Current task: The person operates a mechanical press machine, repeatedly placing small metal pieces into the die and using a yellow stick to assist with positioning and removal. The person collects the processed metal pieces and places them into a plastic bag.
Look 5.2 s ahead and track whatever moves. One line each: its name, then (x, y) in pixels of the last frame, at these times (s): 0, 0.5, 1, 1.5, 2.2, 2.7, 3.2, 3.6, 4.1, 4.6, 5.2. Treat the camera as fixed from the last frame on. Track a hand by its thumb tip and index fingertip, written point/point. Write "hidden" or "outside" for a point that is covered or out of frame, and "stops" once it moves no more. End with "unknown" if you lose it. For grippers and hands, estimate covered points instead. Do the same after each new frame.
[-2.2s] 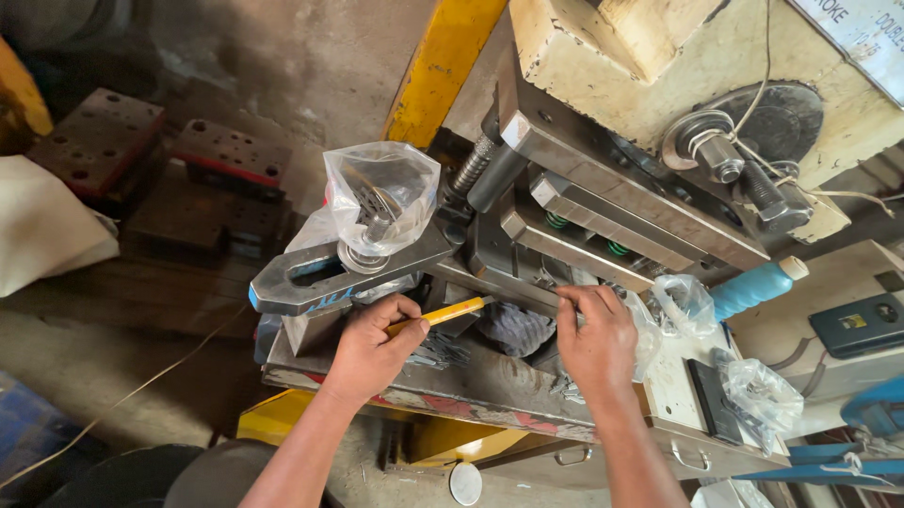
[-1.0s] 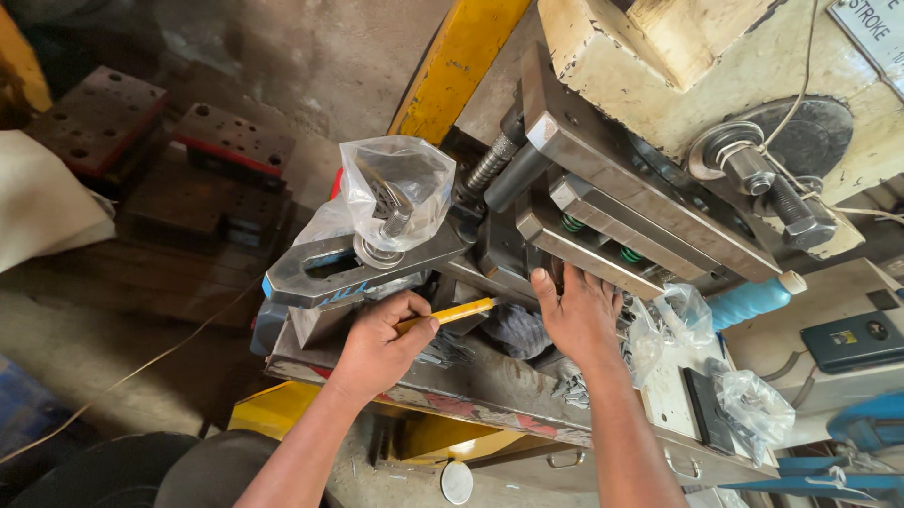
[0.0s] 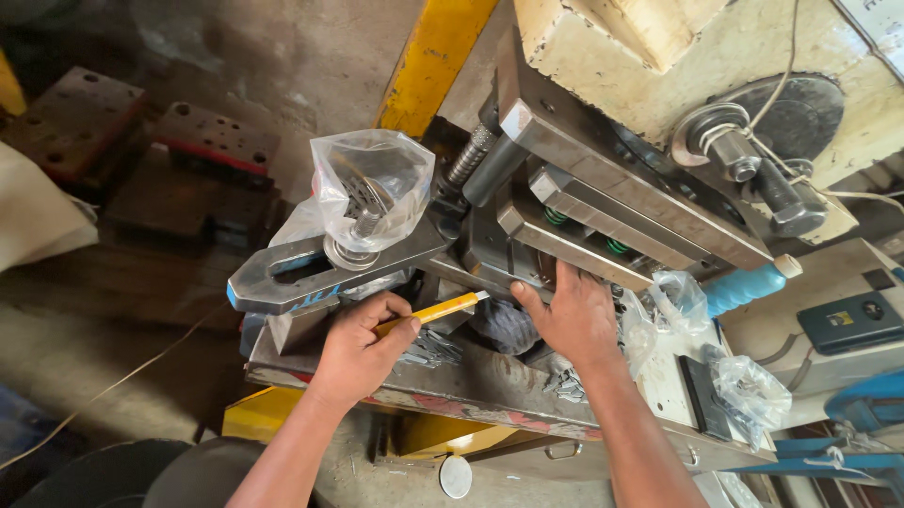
yellow stick with metal tip: (432, 312) (435, 310) (436, 310) (435, 311) (416, 306) (444, 247) (440, 257) (438, 290) (455, 260) (470, 272) (395, 302)
left hand: (417, 325)/(411, 324) (423, 324)/(417, 321) (423, 323)/(417, 321) (422, 324)/(416, 323) (396, 321)/(393, 321) (436, 247)/(434, 243) (425, 265)/(421, 264) (413, 312)/(410, 312) (438, 270)/(437, 271) (459, 281)/(455, 284) (366, 336)/(364, 332)
right hand: (516, 286)/(560, 241) (533, 280)/(569, 242) (536, 288)/(574, 243) (529, 302)/(578, 253) (473, 291)/(502, 227) (470, 293)/(495, 239) (466, 288)/(487, 235) (469, 290)/(488, 245) (465, 290)/(498, 236) (466, 287)/(503, 237) (471, 291)/(488, 239)

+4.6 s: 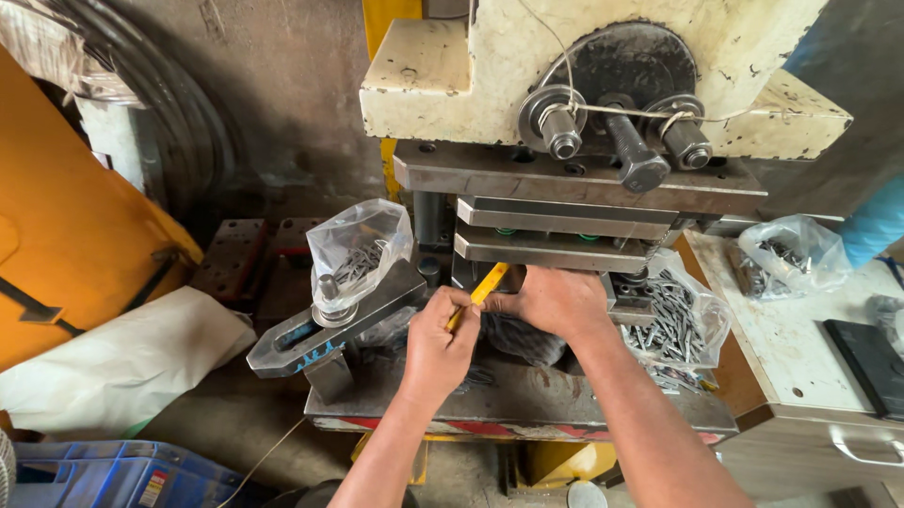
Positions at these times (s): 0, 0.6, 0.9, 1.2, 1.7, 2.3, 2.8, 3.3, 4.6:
yellow stick with metal tip: (480, 294) (424, 338) (421, 342) (436, 342) (438, 344) (435, 353) (435, 353) (441, 352) (423, 333)
left hand: (472, 305)/(468, 309) (404, 374)/(402, 371) (405, 369)/(405, 364) (424, 365)/(423, 362) (427, 367)/(428, 366) (419, 380)/(417, 374) (420, 379)/(419, 375) (427, 380)/(427, 374) (410, 372)/(411, 356)
right hand: (480, 309)/(513, 251) (491, 311)/(502, 256) (490, 312)/(486, 262) (468, 297)/(473, 286) (432, 290)/(431, 268) (490, 314)/(506, 262) (505, 291)/(502, 281) (478, 325)/(481, 257) (520, 381)/(524, 362)

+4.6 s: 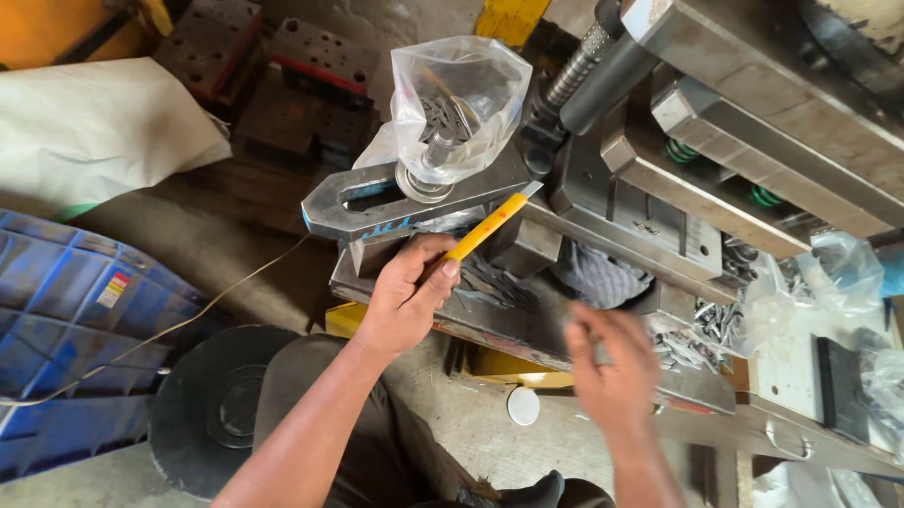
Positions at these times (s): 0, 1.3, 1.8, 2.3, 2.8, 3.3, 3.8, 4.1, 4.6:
small thin metal piece: hidden hidden hidden hidden (522, 285) (537, 291) (549, 290) (575, 297) (597, 321)
right hand: (571, 318)/(580, 300) (491, 307)/(491, 294) (558, 310)/(562, 296) (523, 296)/(528, 291) (534, 301)/(543, 294) (534, 303)/(545, 298) (548, 304)/(551, 298) (571, 310)/(574, 305) (599, 336)/(605, 325)

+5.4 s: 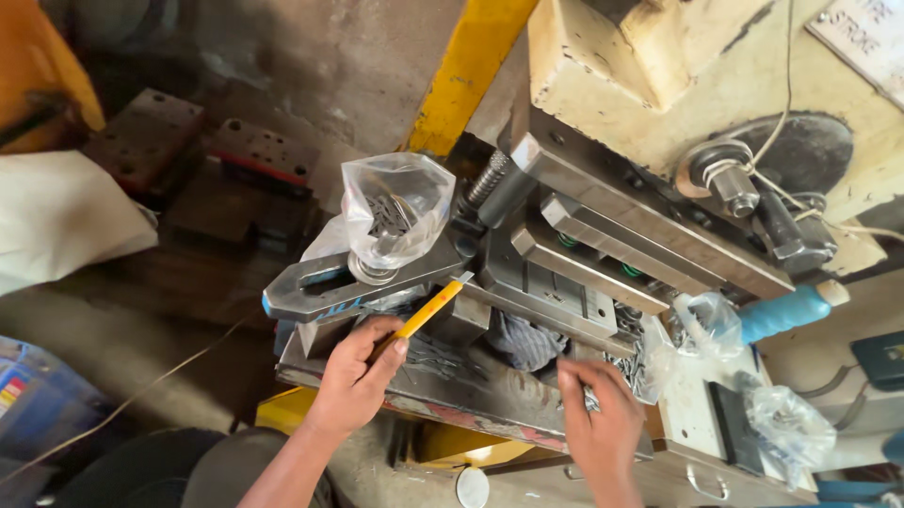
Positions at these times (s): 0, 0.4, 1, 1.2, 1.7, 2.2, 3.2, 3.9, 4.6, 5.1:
yellow stick with metal tip: (422, 315) (432, 315) (434, 318) (434, 318) (433, 318) (432, 317) (418, 312) (412, 317) (388, 318) (387, 322)
left hand: (403, 348)/(406, 331) (414, 347)/(416, 333) (415, 349)/(418, 332) (415, 347)/(417, 330) (415, 348)/(417, 332) (414, 349)/(416, 334) (404, 336)/(405, 324) (383, 344)/(384, 331) (369, 350)/(366, 335) (393, 340)/(380, 315)
right hand: (566, 377)/(570, 364) (522, 294)/(552, 253) (521, 291)/(550, 247) (528, 291)/(549, 251) (529, 301)/(566, 245) (527, 301)/(564, 256) (516, 398)/(517, 385) (507, 408)/(510, 404) (490, 403)/(495, 401) (492, 409)/(497, 412)

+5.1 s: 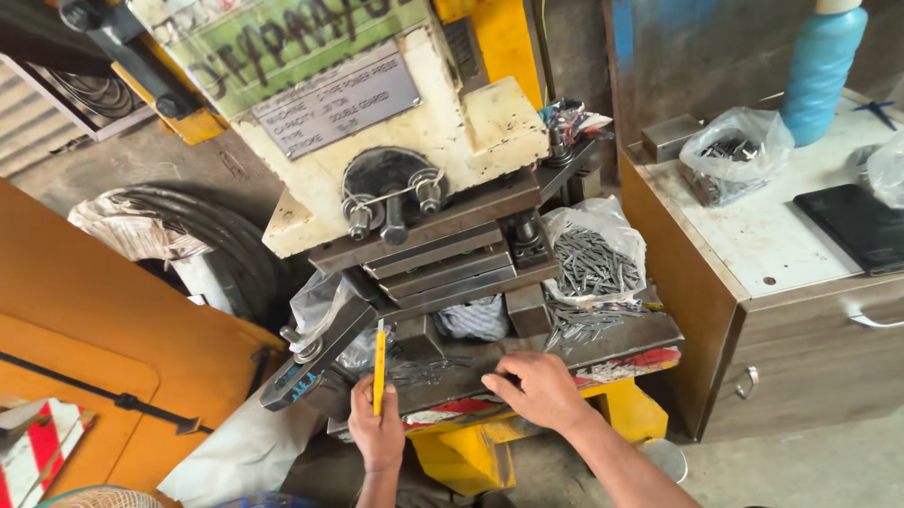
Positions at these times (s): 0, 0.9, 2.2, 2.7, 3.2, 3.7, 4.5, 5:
yellow stick with metal tip: (380, 368) (382, 364) hidden (408, 389) (410, 366) (408, 360) (408, 365) (266, 340)

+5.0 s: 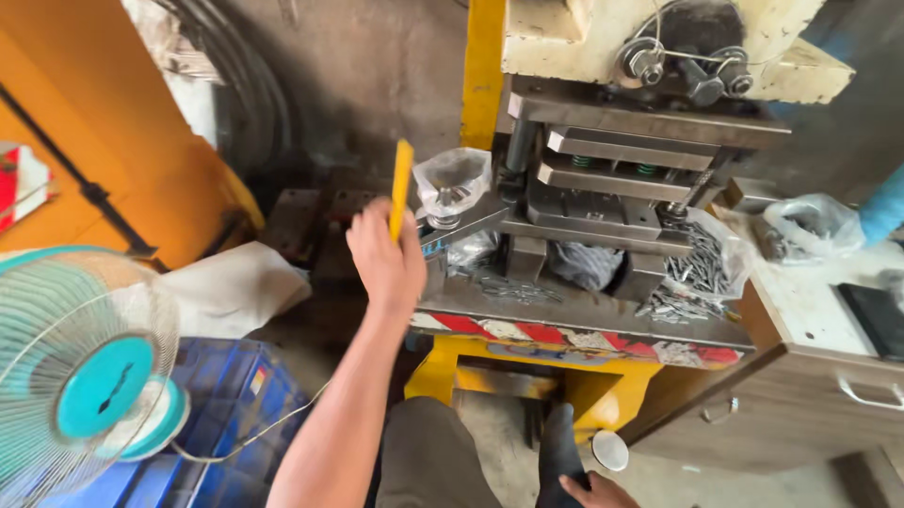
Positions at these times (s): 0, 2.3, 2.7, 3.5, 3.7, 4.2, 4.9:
yellow stick with metal tip: (400, 190) (524, 213) (528, 214) (505, 249) (501, 268) (510, 272) (530, 223)
left hand: (415, 223)/(401, 210) (524, 219)/(520, 214) (526, 215)/(523, 212) (494, 267)/(493, 264) (487, 289)/(486, 285) (495, 292)/(494, 288) (517, 235)/(514, 234)

